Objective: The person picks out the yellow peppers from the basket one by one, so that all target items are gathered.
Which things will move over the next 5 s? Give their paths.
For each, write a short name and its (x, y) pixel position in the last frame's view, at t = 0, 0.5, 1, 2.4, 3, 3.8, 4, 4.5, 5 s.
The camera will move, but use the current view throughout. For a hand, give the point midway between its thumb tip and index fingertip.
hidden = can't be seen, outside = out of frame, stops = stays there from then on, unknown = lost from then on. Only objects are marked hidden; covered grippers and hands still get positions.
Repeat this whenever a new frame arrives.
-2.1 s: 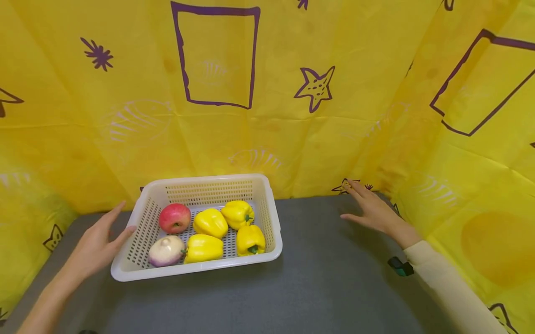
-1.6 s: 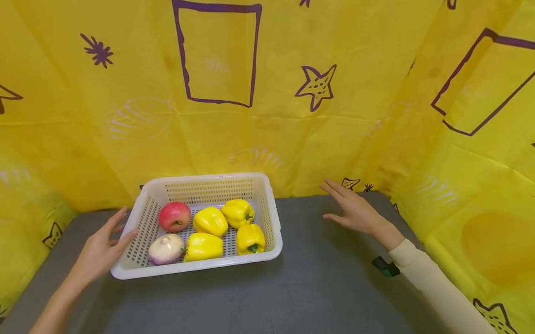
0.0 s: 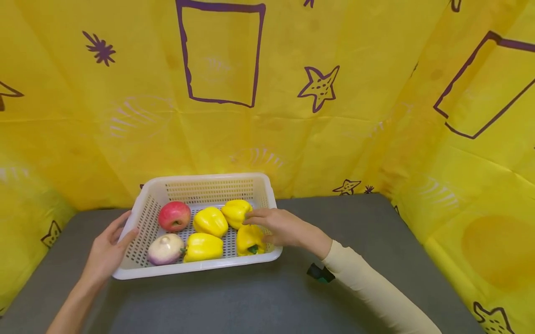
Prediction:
yellow bell pepper: (251, 241) (251, 241) (250, 244) (243, 240) (248, 225) (272, 197) (279, 193) (287, 192) (290, 199)
right hand: (250, 234) (248, 243) (246, 249) (237, 241) (245, 230) (271, 202) (278, 196) (287, 193) (290, 199)

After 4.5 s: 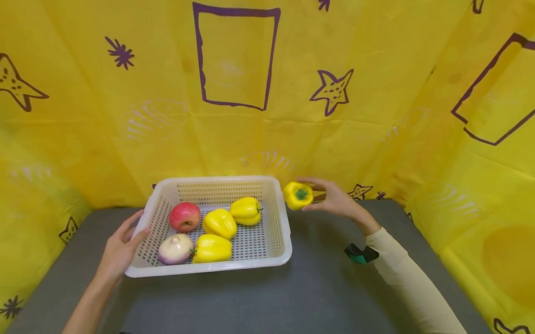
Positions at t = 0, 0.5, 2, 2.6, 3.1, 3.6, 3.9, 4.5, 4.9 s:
yellow bell pepper: (298, 196) (301, 203) (304, 207) stops
right hand: (298, 196) (300, 203) (307, 199) (300, 188) (271, 181) (256, 181) (247, 189) (244, 200) (246, 207)

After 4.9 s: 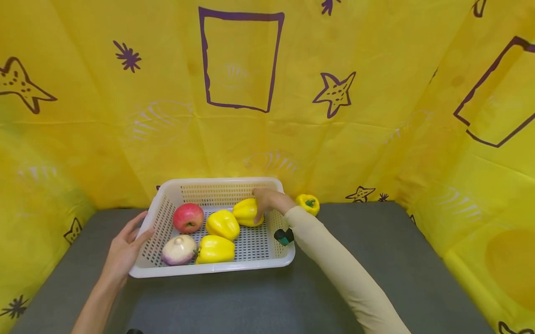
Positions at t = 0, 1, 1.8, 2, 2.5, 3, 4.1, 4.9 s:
yellow bell pepper: (247, 212) (248, 205) (256, 192) (262, 189) (283, 183) (305, 180) (336, 200) (335, 203)
right hand: (249, 208) (245, 202) (251, 190) (256, 186) (278, 181) (301, 178) (333, 196) (331, 201)

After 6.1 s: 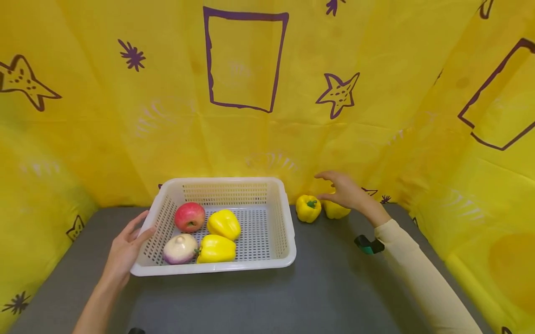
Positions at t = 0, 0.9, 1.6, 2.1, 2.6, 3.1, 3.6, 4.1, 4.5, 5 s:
yellow bell pepper: (217, 249) (217, 249) (217, 249) (217, 249) (212, 249) (212, 249) (219, 239) (230, 228) (244, 218) (264, 205)
right hand: (314, 188) (264, 201) (232, 227) (202, 247) (194, 254) (201, 251) (214, 239) (229, 229) (242, 220) (266, 207)

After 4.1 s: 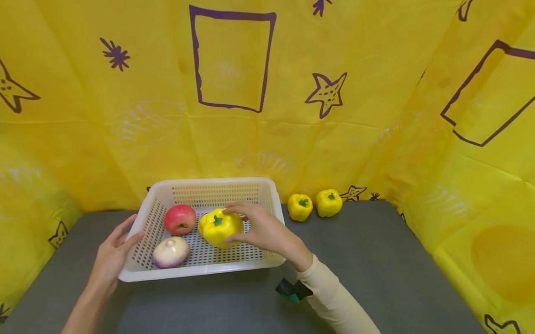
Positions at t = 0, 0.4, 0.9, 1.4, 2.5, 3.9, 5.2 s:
yellow bell pepper: (222, 229) (235, 219) (256, 205) (284, 197) (338, 190) (353, 204) (355, 205)
right hand: (220, 231) (234, 221) (258, 208) (288, 198) (348, 190) (359, 202) (366, 196)

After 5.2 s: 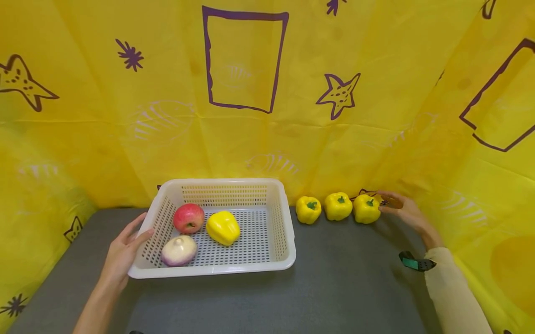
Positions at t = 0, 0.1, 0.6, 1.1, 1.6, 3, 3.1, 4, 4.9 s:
right hand: (378, 201) (378, 199) (369, 195) (345, 184) (311, 181) (242, 208) (238, 209) (212, 224) (218, 216)

